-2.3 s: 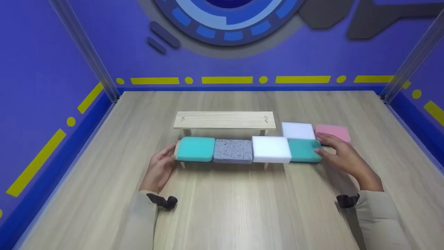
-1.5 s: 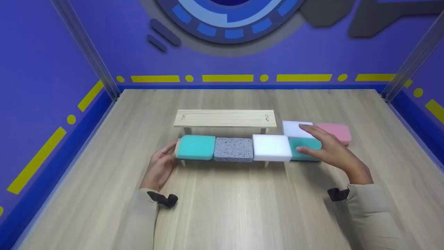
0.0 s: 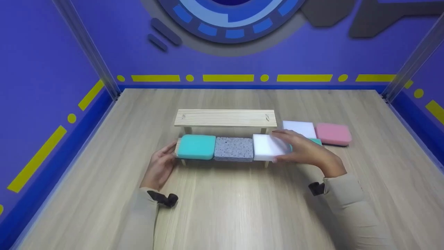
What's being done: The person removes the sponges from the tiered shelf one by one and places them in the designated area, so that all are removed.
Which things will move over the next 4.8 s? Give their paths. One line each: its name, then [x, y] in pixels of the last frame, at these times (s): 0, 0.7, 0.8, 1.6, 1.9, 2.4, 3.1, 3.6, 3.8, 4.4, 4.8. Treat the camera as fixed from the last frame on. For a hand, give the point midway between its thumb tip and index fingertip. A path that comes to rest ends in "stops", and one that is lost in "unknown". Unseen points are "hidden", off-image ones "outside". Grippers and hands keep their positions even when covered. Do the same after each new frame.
white sponge: [272, 147] [272, 147] [272, 147] [273, 148] [274, 148] [278, 146] [295, 143] [309, 143] [316, 143] [332, 142] [342, 145]
right hand: [275, 149] [275, 150] [275, 150] [276, 151] [277, 151] [282, 150] [299, 146] [313, 145] [319, 145] [337, 144] [346, 147]

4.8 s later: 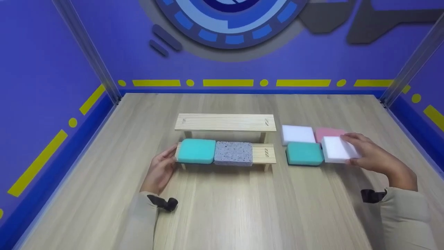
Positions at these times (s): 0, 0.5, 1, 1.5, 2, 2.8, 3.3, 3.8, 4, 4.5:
right hand: [345, 151] [345, 156] [342, 159] [343, 158] [341, 159] [340, 160] [339, 159] [336, 149] [331, 144] [317, 139]

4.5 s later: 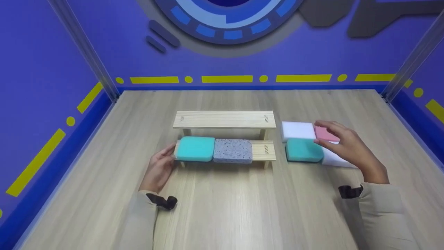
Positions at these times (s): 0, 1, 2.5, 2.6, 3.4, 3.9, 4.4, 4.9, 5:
right hand: [317, 135] [284, 140] [245, 153] stops

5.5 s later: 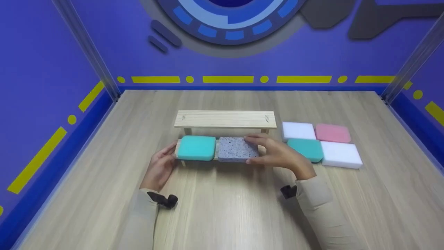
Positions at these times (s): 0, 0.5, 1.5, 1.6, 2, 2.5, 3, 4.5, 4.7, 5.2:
gray speckled sponge: [239, 149] [245, 149] [271, 150] [274, 150] [283, 154] [290, 155] [296, 158] [308, 168] stops
right hand: [249, 153] [256, 153] [282, 154] [285, 154] [293, 158] [300, 159] [305, 162] [315, 172] stops

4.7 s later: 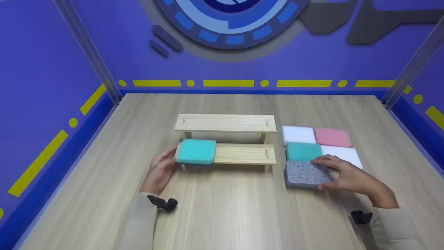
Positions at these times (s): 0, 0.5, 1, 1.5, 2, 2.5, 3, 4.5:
right hand: [315, 177] [315, 178] [315, 178] [315, 179] [316, 175] [314, 168] [296, 158] [217, 152]

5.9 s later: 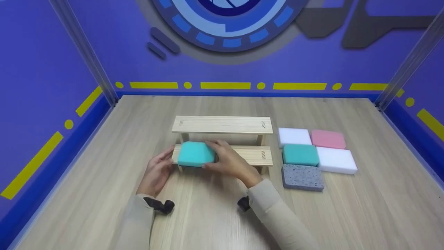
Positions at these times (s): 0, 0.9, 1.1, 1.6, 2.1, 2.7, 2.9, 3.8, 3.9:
teal sponge: [196, 154] [204, 158] [206, 160] [212, 162] [216, 165] [228, 164] [232, 163] [252, 164] [254, 165]
right hand: [207, 156] [215, 160] [216, 161] [223, 163] [227, 166] [238, 165] [241, 165] [261, 166] [264, 166]

